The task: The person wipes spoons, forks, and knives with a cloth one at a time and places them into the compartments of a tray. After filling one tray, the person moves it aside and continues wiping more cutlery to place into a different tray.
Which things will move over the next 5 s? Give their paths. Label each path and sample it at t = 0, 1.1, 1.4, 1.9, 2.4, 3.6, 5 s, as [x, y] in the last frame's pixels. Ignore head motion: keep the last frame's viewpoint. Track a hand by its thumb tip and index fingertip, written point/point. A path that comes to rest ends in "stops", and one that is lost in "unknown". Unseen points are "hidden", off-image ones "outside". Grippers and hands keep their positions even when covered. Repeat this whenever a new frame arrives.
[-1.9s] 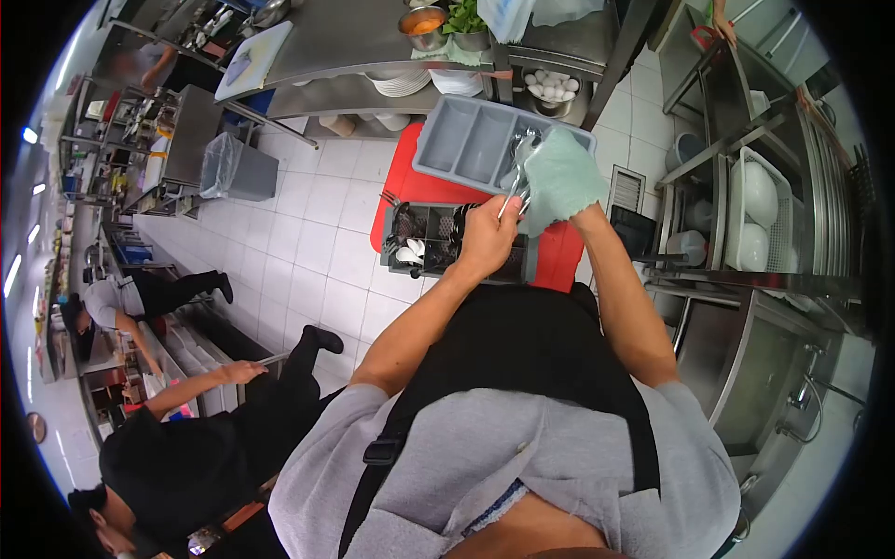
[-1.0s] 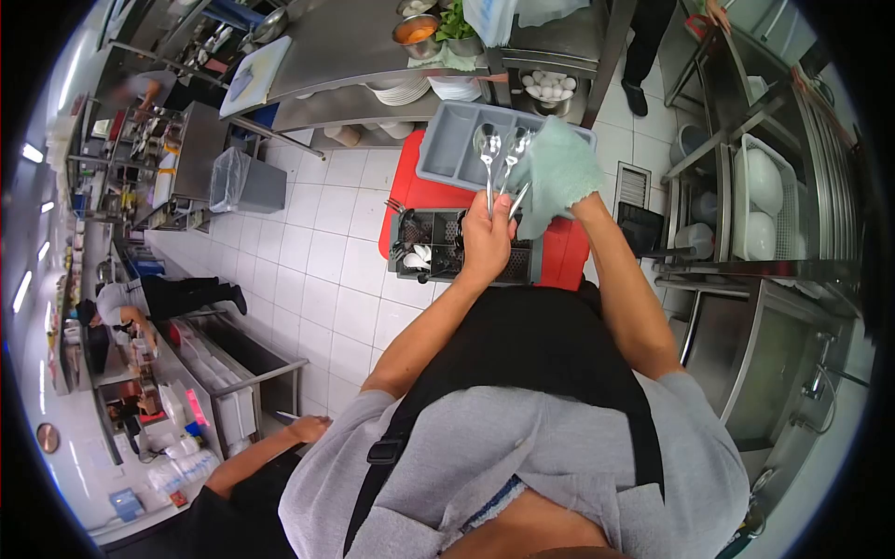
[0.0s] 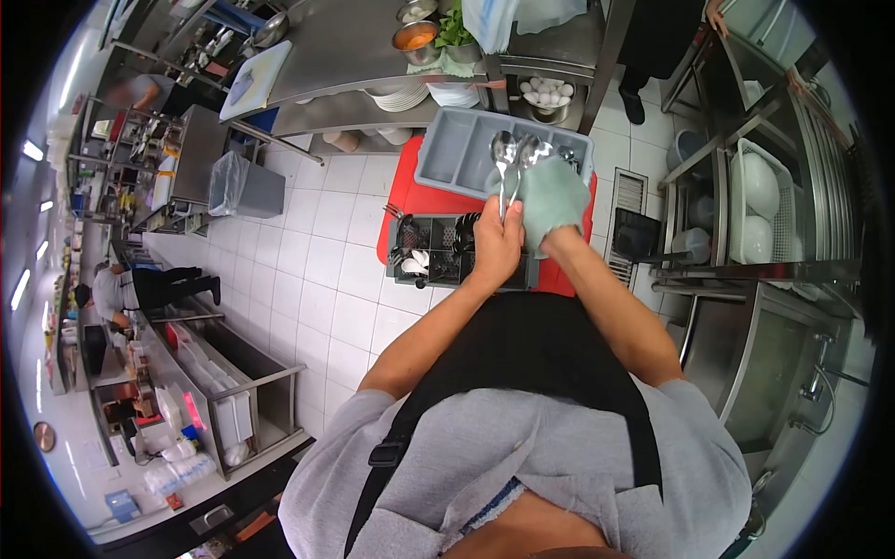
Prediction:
green cloth: [552, 197] [552, 240] [552, 230] [567, 198] [547, 209] [559, 231] [557, 243]
bunch of steel spoons: [512, 168] [488, 186] [524, 198] [532, 188] [473, 150] hidden hidden
left hand: [519, 202]/[518, 213] [485, 208]/[495, 220] [515, 218]/[519, 236] [529, 216]/[535, 239] [483, 180]/[494, 186] [538, 237]/[537, 255] [510, 235]/[502, 233]
right hand: [532, 180]/[529, 181] [560, 212]/[549, 218] [535, 213]/[529, 216] [544, 186]/[544, 183] [526, 201]/[532, 196] [547, 207]/[544, 211] [549, 222]/[549, 227]

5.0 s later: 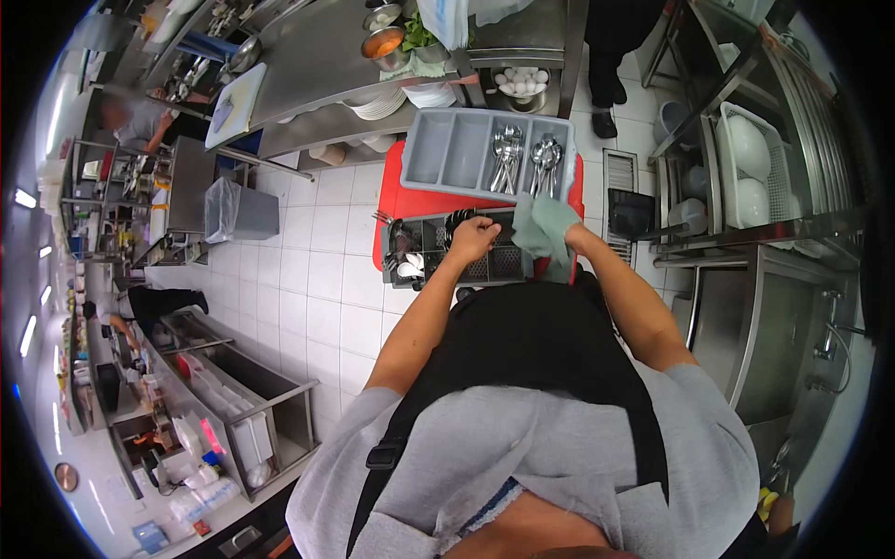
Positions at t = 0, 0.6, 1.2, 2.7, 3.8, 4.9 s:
green cloth: [545, 229] [733, 130] [584, 214] [557, 247] [558, 242] [548, 178]
left hand: [497, 227]/[490, 226] [428, 173]/[430, 168] [468, 198]/[468, 196] [510, 215]/[505, 216] [457, 222]/[456, 218] [494, 215]/[509, 236]
right hand: [535, 210]/[536, 215] [680, 138]/[669, 98] [560, 222]/[557, 208] [543, 228]/[539, 236] [553, 235]/[547, 222] [529, 179]/[532, 154]

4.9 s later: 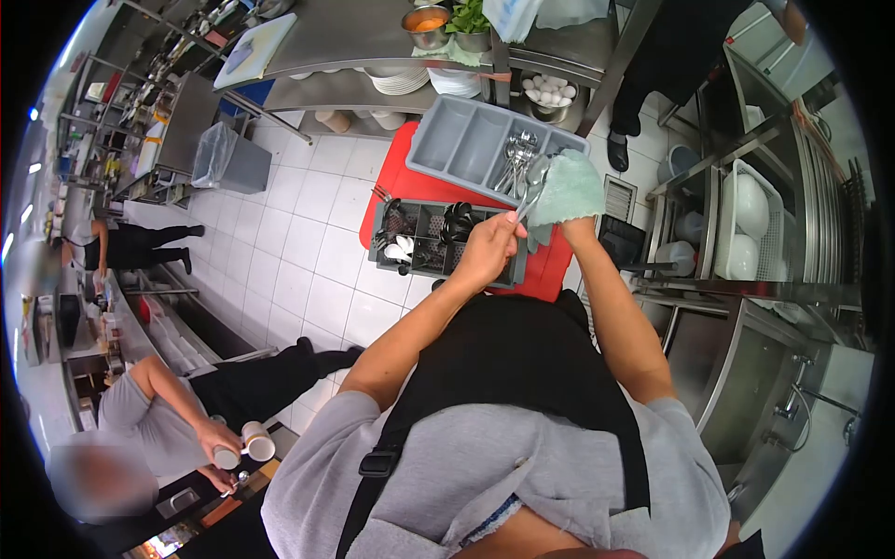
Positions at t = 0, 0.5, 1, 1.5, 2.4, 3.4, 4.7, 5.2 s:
green cloth: [566, 190] [550, 191] [537, 211] [521, 211] [550, 249] [575, 258] [492, 215] [464, 219]
few steel spoons: [530, 196] [519, 215] [508, 193] [502, 199] [522, 222] hidden hidden hidden
pair of steel spoons: hidden hidden hidden hidden hidden hidden [483, 232] [460, 205]
left hand: [512, 214]/[521, 238] [524, 222]/[522, 251] [508, 219]/[508, 244] [511, 225]/[512, 247] [520, 209]/[519, 210] [443, 217]/[436, 211] [461, 227]/[464, 247] [428, 230]/[429, 249]
right hand: [548, 187]/[557, 163] [533, 180]/[533, 169] [520, 201]/[524, 198] [505, 201]/[501, 210] [533, 241]/[531, 234] [556, 265]/[561, 239] [492, 197]/[490, 195] [460, 198]/[456, 197]

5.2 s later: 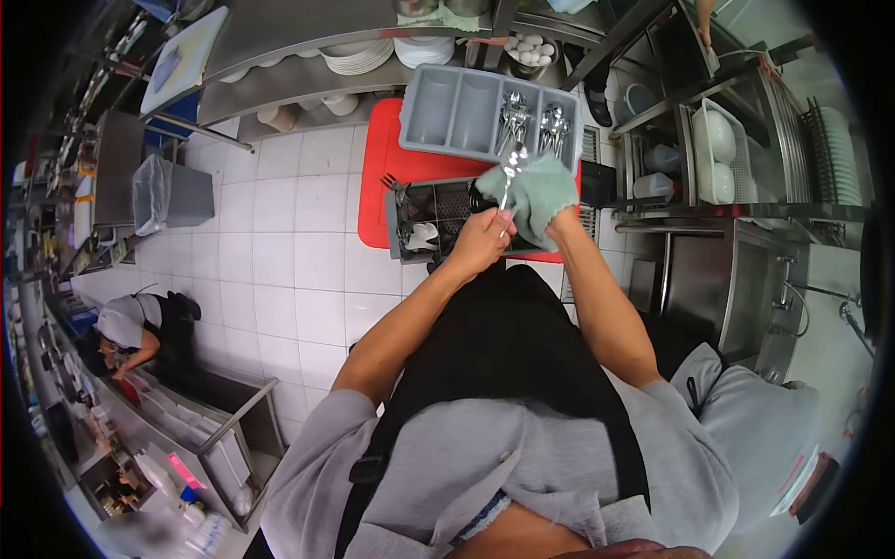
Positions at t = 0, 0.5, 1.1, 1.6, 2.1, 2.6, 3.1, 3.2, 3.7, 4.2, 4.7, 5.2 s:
green cloth: [537, 194] [554, 170] [549, 181] [513, 230] [534, 203] [600, 231] [608, 209] [576, 203] [567, 181] [548, 196] [546, 226] [539, 216]
pair of steel spoons: [509, 179] [513, 191] [520, 148] [503, 189] [558, 134] hidden hidden hidden hidden hidden hidden hidden
steel spoon: hidden hidden hidden hidden hidden hidden hidden [519, 184] [528, 186] [523, 158] [513, 184] [561, 146]
left hand: [509, 212]/[511, 232] [528, 204]/[526, 225] [518, 174]/[503, 190] [495, 158]/[494, 161] [474, 228]/[470, 226] [480, 187]/[469, 178] [497, 176]/[497, 171] [522, 177]/[522, 172] [533, 197]/[533, 211] [529, 203]/[520, 172] [498, 162]/[495, 173] [476, 195]/[473, 197]
right hand: [529, 173]/[523, 173] [546, 150]/[537, 143] [532, 167]/[528, 161] [514, 218]/[513, 208] [557, 156]/[546, 163] [601, 241]/[614, 204] [592, 224]/[598, 201] [554, 215]/[553, 199] [561, 156]/[562, 146] [532, 175]/[525, 175] [532, 238]/[540, 220] [557, 186]/[551, 189]

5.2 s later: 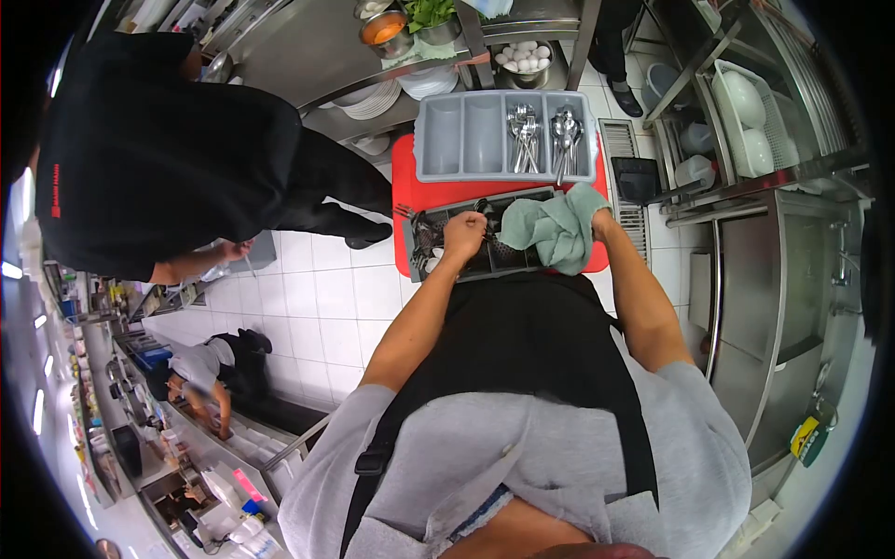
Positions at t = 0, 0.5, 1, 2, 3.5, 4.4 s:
green cloth: [555, 228] [623, 237] [579, 231] [568, 187] [559, 204] [588, 211]
steel spoon: hidden hidden hidden [557, 143] [570, 130] hidden
left hand: [483, 219]/[483, 220] [487, 211]/[469, 199] [485, 210]/[481, 206] [538, 197]/[545, 212] [478, 256]/[473, 253] [490, 210]/[474, 194]
right hand: [568, 193]/[563, 198] [608, 240]/[610, 202] [564, 242]/[561, 233] [540, 181]/[540, 176] [552, 154]/[564, 160] [574, 207]/[569, 189]

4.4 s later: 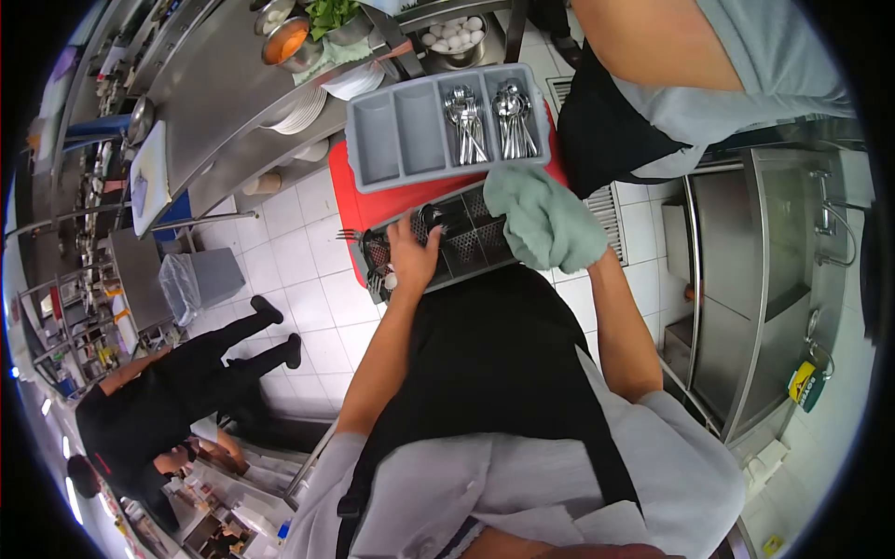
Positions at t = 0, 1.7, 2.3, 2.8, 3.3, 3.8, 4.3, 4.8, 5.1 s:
green cloth: [544, 219] [505, 185] [479, 219] [500, 247] [507, 221] [503, 228] [481, 208] [500, 156] [506, 151]
steel spoon: hidden [474, 221] [481, 172] [480, 202] hidden hidden hidden hidden hidden
left hand: [436, 228]/[415, 213] [469, 254]/[482, 265] [479, 247]/[483, 267] [449, 197]/[450, 199] [417, 236]/[418, 235] [426, 218]/[413, 217] [432, 203]/[430, 195] [459, 226]/[470, 241] [477, 235]/[479, 251]
right hand: [528, 218]/[520, 196] [472, 184]/[480, 176] [470, 201]/[464, 208] [499, 235]/[500, 229] [522, 187]/[522, 186] [523, 222]/[513, 207] [465, 209]/[457, 192] [481, 168]/[478, 135] [482, 144]/[478, 126]

